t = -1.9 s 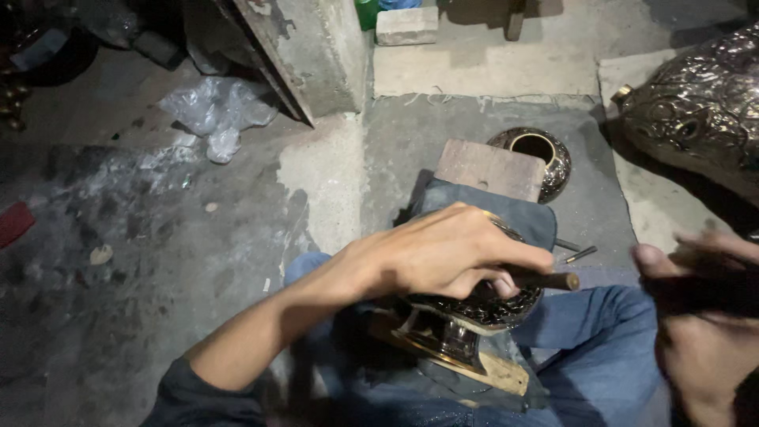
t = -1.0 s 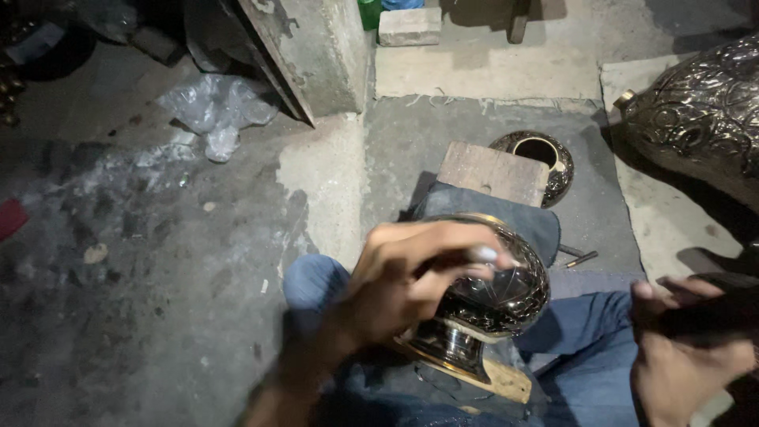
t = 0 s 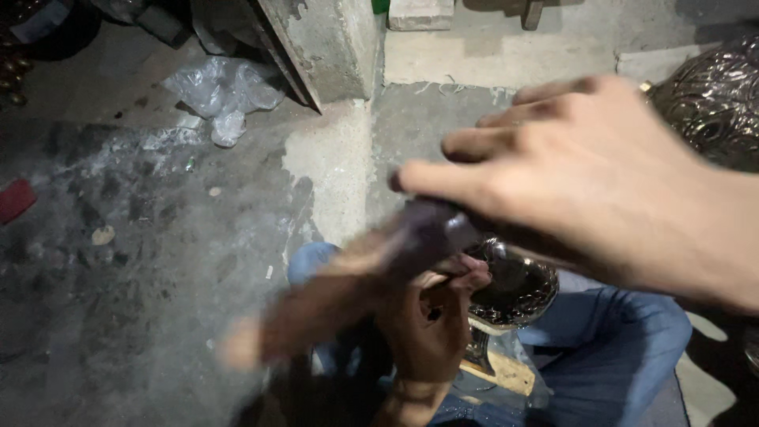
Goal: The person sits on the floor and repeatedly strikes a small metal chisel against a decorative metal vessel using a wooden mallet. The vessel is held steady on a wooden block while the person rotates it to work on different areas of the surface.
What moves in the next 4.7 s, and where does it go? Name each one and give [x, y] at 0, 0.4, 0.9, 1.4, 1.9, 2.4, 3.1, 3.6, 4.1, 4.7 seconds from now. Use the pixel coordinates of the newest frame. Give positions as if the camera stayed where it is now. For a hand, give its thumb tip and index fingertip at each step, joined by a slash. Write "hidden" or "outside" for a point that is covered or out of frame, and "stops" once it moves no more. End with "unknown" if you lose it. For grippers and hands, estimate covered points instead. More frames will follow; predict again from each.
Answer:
small metal chisel: [457, 266] [448, 266] [466, 259] [493, 255] [541, 263] [546, 290] [564, 327] [458, 254] [459, 257] [453, 264]
flat wooden mallet: [368, 273] [399, 224] [426, 230] [531, 201] [640, 225] [624, 283] [626, 351] [716, 247] [545, 158] [438, 216]
left hand: [464, 270]/[456, 269] [468, 263]/[458, 264] [474, 265]/[458, 248] [492, 264]/[497, 268] [521, 280]/[549, 246] [517, 285]/[525, 289] [522, 297]/[598, 320] [477, 264]/[477, 256] [463, 258]/[472, 262] [476, 269]/[471, 271]
right hand: [514, 171]/[447, 173] [506, 155]/[451, 143] [561, 152]/[475, 151] [632, 200]/[595, 157] [686, 278]/[658, 236] [646, 291]/[673, 260] [620, 303]/[658, 303] [643, 257]/[664, 257] [604, 219]/[588, 118] [562, 196]/[486, 140]

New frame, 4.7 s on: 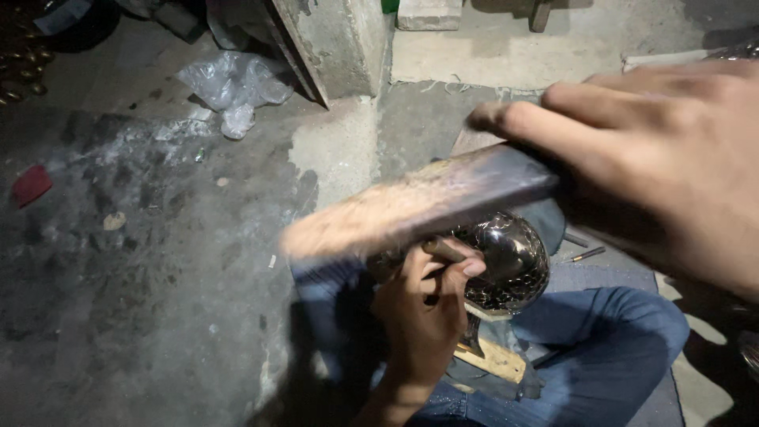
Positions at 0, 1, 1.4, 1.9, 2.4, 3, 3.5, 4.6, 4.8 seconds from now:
small metal chisel: [447, 250] [496, 250] [540, 265] [559, 311] [477, 215] [511, 224] [520, 225] [457, 228] [436, 229]
flat wooden mallet: [433, 202] [561, 207] [629, 251] [649, 330] [648, 338] [689, 223] hidden [467, 188] [423, 194]
left hand: [469, 256]/[465, 258] [495, 261]/[494, 260] [510, 277]/[550, 256] [495, 295]/[593, 305] [468, 238]/[489, 213] [490, 243]/[522, 215] [490, 236]/[518, 215] [465, 231]/[470, 235] [445, 231]/[450, 233]
right hand: [553, 184]/[481, 128] [621, 244]/[569, 177] [636, 283]/[639, 228] [613, 292]/[666, 275] [605, 326]/[621, 331] [639, 215]/[648, 212] [595, 181]/[601, 161] [547, 162]/[490, 133] [531, 159]/[459, 152]

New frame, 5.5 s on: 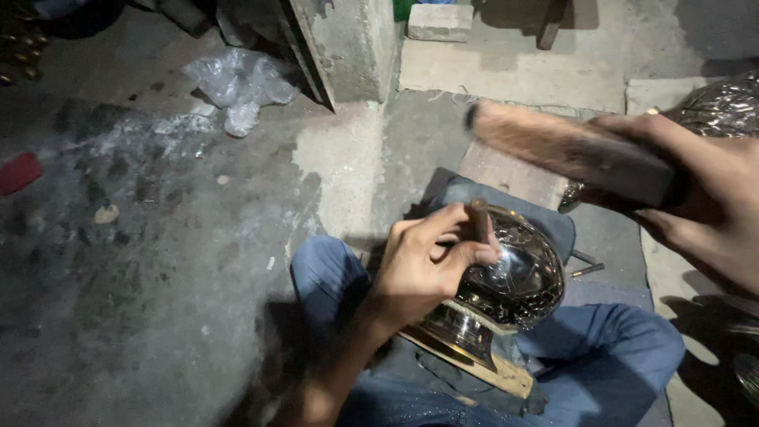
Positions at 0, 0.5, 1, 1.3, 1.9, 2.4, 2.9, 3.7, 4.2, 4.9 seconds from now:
small metal chisel: [480, 222] [496, 232] [544, 262] [554, 284] [465, 221] [489, 234] [513, 231] [507, 230] [527, 243] [512, 246]
flat wooden mallet: [575, 154] [552, 177] [613, 235] [725, 324] [684, 324] [634, 289] [675, 245] [683, 252] [709, 246] [592, 202]
left hand: [481, 244]/[486, 236] [489, 243]/[501, 234] [505, 263]/[546, 257] [520, 292]/[557, 277] [466, 235]/[488, 214] [479, 250]/[501, 234] [498, 246]/[519, 222] [493, 245]/[519, 222] [494, 256]/[529, 231] [497, 255]/[518, 247]
right hand: [612, 210]/[593, 133] [642, 196]/[609, 122] [643, 286]/[619, 203] [678, 315]/[680, 284] [618, 324]/[645, 318] [599, 311]/[624, 305] [626, 277]/[647, 248] [637, 288]/[662, 254] [661, 269]/[670, 218] [646, 214]/[624, 162]

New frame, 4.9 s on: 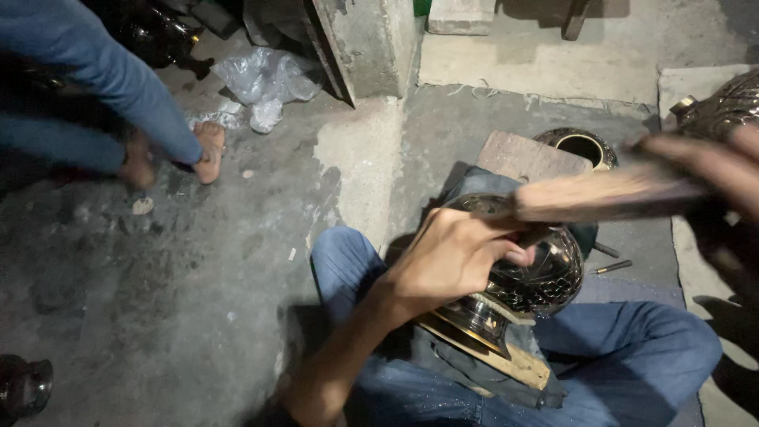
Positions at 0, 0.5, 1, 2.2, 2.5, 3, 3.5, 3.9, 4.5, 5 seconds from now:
small metal chisel: [529, 236] [494, 242] [472, 242] [503, 240] [517, 250] [570, 299] [558, 288] [517, 251] [507, 257] [515, 251]
flat wooden mallet: [617, 193] [556, 191] [532, 144] [725, 128] [626, 168] [687, 312] [729, 373] [735, 288] [709, 179] [631, 181]
left hand: [513, 245]/[535, 237] [491, 247]/[498, 254] [480, 242]/[490, 253] [503, 248]/[514, 251] [500, 255]/[522, 250] [539, 285]/[591, 280] [520, 255]/[588, 288] [518, 252]/[534, 241] [496, 256]/[513, 252] [487, 252]/[515, 247]
right hand: [676, 206]/[652, 152] [658, 165]/[626, 130] [609, 107]/[557, 65] [636, 176]/[629, 111] [639, 188]/[641, 129] [673, 292]/[723, 260] [679, 324]/[738, 317] [678, 270]/[707, 249] [643, 204]/[640, 157] [632, 201]/[606, 144]

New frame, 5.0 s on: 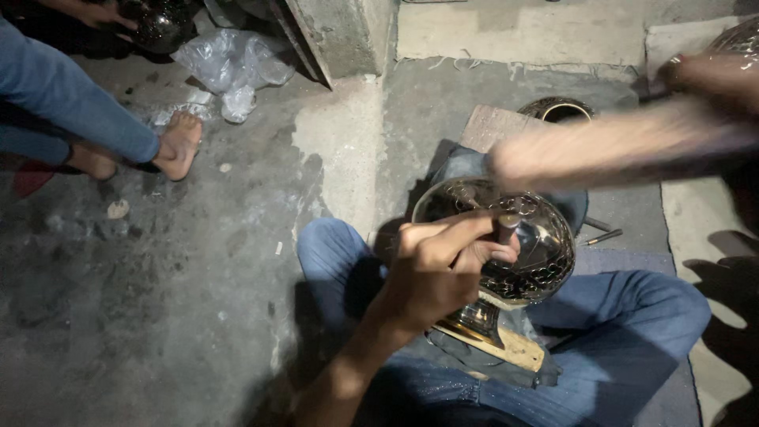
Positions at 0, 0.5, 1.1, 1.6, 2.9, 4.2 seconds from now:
small metal chisel: [505, 230] [505, 232] [442, 156] [498, 209] [561, 230] [480, 208]
flat wooden mallet: [623, 148] [703, 107] [731, 272] [722, 254] hidden [521, 120]
left hand: [477, 233]/[505, 226] [492, 238]/[502, 238] [454, 190]/[455, 173] [505, 245]/[499, 236] [530, 251]/[571, 227] [481, 223]/[491, 219]
right hand: [624, 169]/[595, 110] [581, 194]/[568, 104] [673, 292]/[705, 280] [679, 256]/[701, 252] [677, 203]/[680, 177] [585, 124]/[552, 104]

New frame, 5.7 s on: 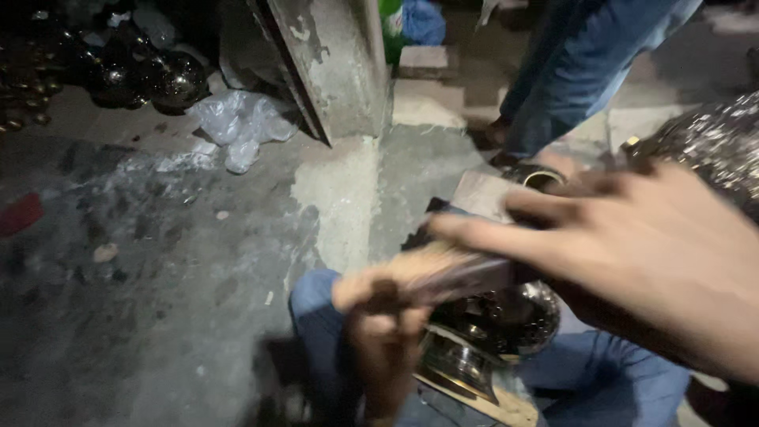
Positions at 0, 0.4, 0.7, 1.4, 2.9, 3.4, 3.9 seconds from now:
small metal chisel: [384, 297] [354, 325] [371, 347] [388, 337] [416, 333] [351, 311] [457, 247]
flat wooden mallet: [427, 275] [652, 330] [615, 361] [476, 347] [622, 298] [626, 344] [611, 349]
engraved metal vessel with flared base: [492, 320] [492, 320] [492, 320] [492, 320] [480, 294] [487, 305] [487, 305]
left hand: [427, 302]/[421, 296] [357, 333]/[353, 325] [387, 339]/[375, 345] [406, 331]/[396, 327] [432, 323]/[431, 324] [355, 312]/[349, 295] [473, 272]/[469, 246]
right hand: [594, 249]/[469, 220] [599, 338]/[610, 346] [569, 375]/[584, 364] [500, 389]/[520, 343] [567, 322]/[581, 292] [574, 358]/[592, 337] [573, 357]/[587, 360]

